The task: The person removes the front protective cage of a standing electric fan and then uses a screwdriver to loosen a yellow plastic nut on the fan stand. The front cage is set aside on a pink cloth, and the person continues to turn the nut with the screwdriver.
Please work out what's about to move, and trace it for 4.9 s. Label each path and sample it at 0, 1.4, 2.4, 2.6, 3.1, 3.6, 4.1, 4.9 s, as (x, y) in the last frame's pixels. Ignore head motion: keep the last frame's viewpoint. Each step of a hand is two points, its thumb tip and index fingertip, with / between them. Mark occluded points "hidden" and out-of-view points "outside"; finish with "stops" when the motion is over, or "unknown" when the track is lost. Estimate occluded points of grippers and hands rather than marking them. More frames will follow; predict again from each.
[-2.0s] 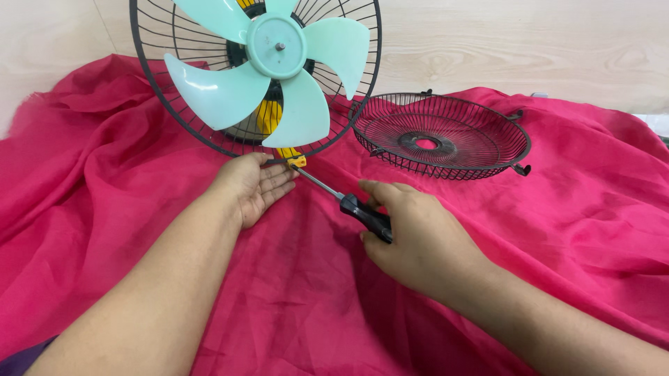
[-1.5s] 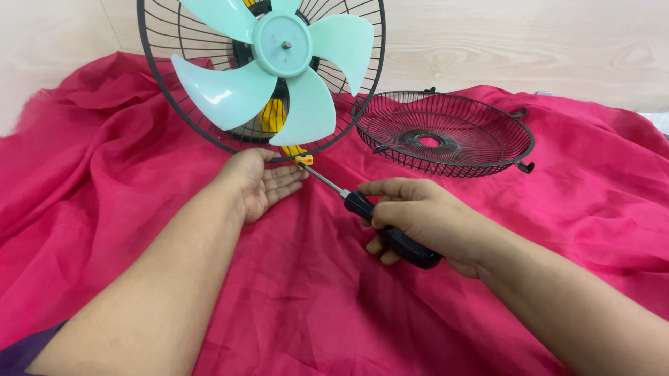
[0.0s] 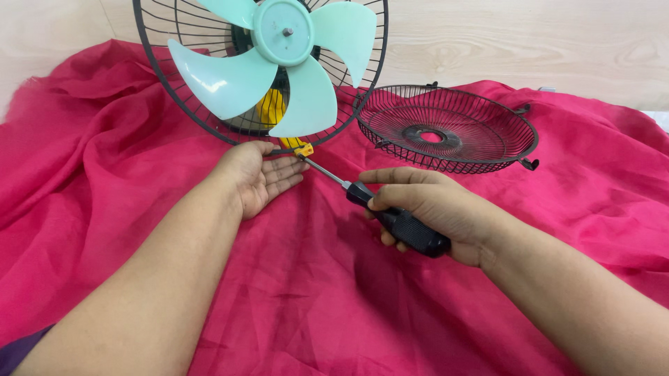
black-handled screwdriver: (376, 206) (376, 209) (387, 192) (380, 200) stops
right hand: (371, 196)/(360, 180) (379, 195)/(348, 175) (399, 176)/(378, 183) (393, 172)/(369, 201) (385, 194)/(365, 178) (396, 188)/(364, 180) (376, 206)/(372, 176) (373, 198)/(358, 181)

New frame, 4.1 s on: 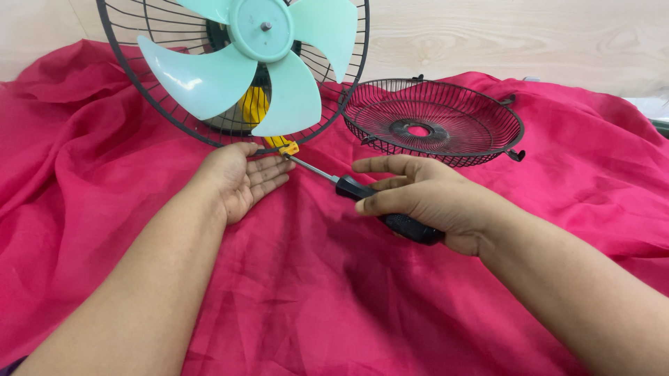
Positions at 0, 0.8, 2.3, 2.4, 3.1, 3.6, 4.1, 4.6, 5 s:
black-handled screwdriver: (364, 195) (363, 198) (361, 203) (362, 203) (366, 201) (358, 213) (365, 203) (362, 197) (351, 207)
right hand: (362, 204)/(358, 173) (358, 196)/(344, 178) (349, 192)/(345, 181) (351, 193)/(343, 188) (366, 185)/(341, 203) (347, 194)/(332, 190) (366, 184)/(336, 180) (359, 177)/(334, 198) (357, 190)/(321, 176)

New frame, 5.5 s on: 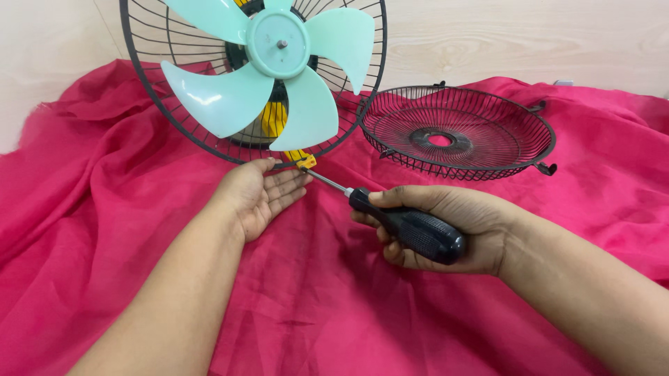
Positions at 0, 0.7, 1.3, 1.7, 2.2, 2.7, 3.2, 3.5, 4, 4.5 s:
black-handled screwdriver: (384, 212) (370, 225) (383, 208) (375, 216) (377, 223) (378, 221) (377, 226) (380, 216) (379, 222) (376, 226)
right hand: (377, 199)/(364, 218) (372, 208)/(347, 209) (379, 189)/(350, 211) (371, 204)/(355, 194) (376, 207)/(348, 198) (364, 207)/(360, 202) (373, 214)/(361, 173) (389, 191)/(371, 175) (380, 205)/(353, 199) (383, 219)/(359, 192)

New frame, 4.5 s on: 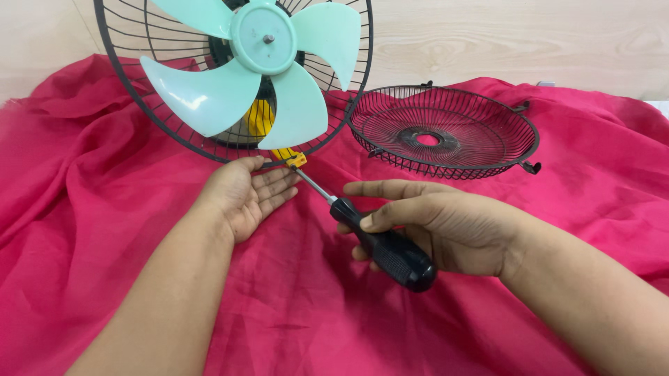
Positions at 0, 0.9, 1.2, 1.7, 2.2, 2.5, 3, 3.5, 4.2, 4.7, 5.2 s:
black-handled screwdriver: (365, 228) (375, 215) (375, 213) (370, 223) (387, 199) (372, 221) (426, 215) stops
left hand: (257, 160)/(271, 161) (253, 157)/(275, 160) (252, 159)/(266, 161) (253, 156)/(279, 164) (247, 158)/(269, 163) (248, 154)/(281, 166) (251, 158)/(275, 165) (260, 156)/(286, 162) (255, 150)/(277, 156) (255, 149)/(286, 160) (254, 149)/(286, 160)
right hand: (371, 220)/(348, 192) (369, 201)/(352, 187) (379, 192)/(353, 197) (363, 222)/(356, 197) (385, 202)/(381, 198) (376, 239)/(358, 208) (299, 171)/(292, 148) (295, 166)/(305, 152) (293, 171)/(298, 148) (297, 174)/(282, 156) (296, 173)/(296, 166)

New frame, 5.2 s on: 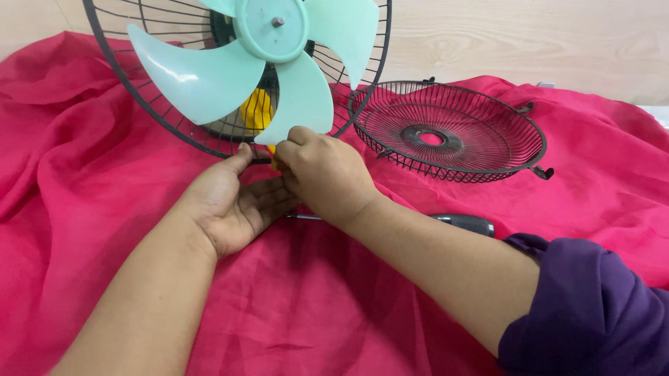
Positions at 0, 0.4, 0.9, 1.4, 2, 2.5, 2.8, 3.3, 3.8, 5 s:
right hand: (287, 172)/(287, 165) (287, 173)/(279, 159) (282, 169)/(297, 155) (294, 170)/(282, 165) (285, 167)/(302, 159) (290, 167)/(292, 157) (292, 176)/(296, 168) (291, 167)/(298, 162) (281, 170)/(296, 162) (286, 173)/(298, 150)

